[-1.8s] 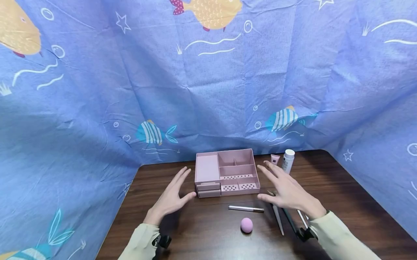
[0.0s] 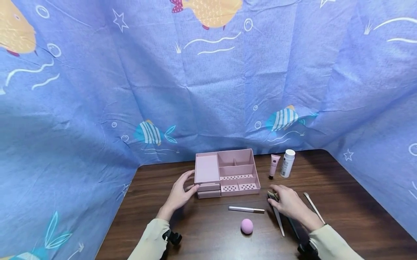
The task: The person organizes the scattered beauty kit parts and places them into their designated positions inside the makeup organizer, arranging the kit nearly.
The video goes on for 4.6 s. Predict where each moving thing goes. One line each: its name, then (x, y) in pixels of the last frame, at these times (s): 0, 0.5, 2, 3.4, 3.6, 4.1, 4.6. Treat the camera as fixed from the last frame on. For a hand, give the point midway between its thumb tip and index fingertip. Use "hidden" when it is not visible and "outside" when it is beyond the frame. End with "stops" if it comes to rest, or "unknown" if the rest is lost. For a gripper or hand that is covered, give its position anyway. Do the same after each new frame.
white makeup brush with dark bristles: (278, 215) (278, 215) (277, 214) (255, 187) (250, 184) (239, 179) (230, 175)
right hand: (270, 194) (271, 203) (273, 203) (250, 176) (245, 173) (235, 169) (225, 167)

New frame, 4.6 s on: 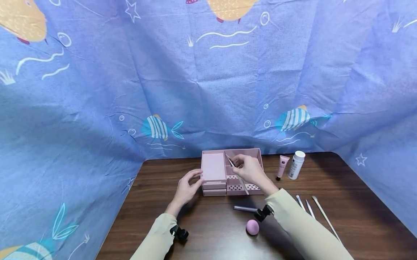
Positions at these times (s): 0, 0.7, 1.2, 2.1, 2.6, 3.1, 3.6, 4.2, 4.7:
white makeup brush with dark bristles: (238, 175) (226, 172) (218, 169) (212, 166) (209, 166) stops
right hand: (233, 166) (220, 162) (215, 160) (209, 156) (208, 156) (208, 156) (209, 157) (212, 155) (216, 156)

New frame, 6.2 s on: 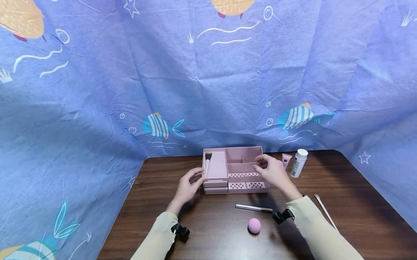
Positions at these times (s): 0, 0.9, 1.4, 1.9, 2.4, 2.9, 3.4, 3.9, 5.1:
green-handled makeup brush: (289, 205) (289, 205) (289, 205) (289, 205) (289, 205) (289, 205) (298, 218) (300, 218) (289, 201)
right hand: (256, 165) (274, 174) (280, 180) (284, 187) (286, 190) (288, 197) (288, 201) (288, 201) (282, 186)

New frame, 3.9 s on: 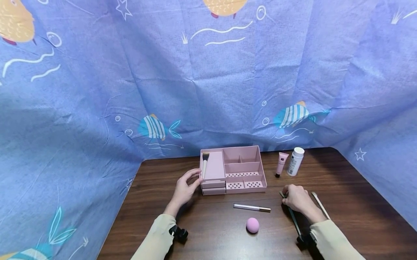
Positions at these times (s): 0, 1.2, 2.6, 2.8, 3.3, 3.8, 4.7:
green-handled makeup brush: (293, 217) (289, 203) (261, 181) (257, 179) (248, 175) (239, 171) (227, 166)
right hand: (286, 200) (279, 184) (252, 163) (248, 161) (239, 158) (231, 154) (220, 151)

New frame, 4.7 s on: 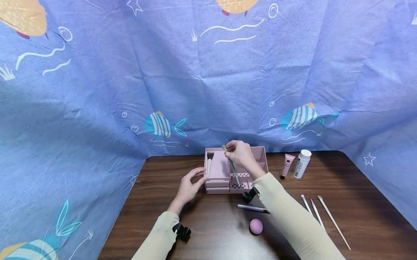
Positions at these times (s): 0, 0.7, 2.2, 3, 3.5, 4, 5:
green-handled makeup brush: (233, 166) (227, 165) (213, 164) stops
right hand: (225, 151) (219, 150) (214, 149) (218, 150) (224, 152) (231, 153) (252, 158)

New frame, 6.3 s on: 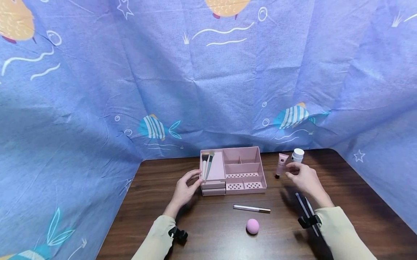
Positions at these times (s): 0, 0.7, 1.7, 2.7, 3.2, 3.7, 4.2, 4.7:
long thin cream makeup brush: (326, 216) (326, 216) (328, 218) (328, 216) (329, 214) (321, 207) (308, 200) (289, 190)
right hand: (288, 171) (301, 179) (315, 196) (318, 201) (317, 195) (311, 186) (296, 176) (279, 169)

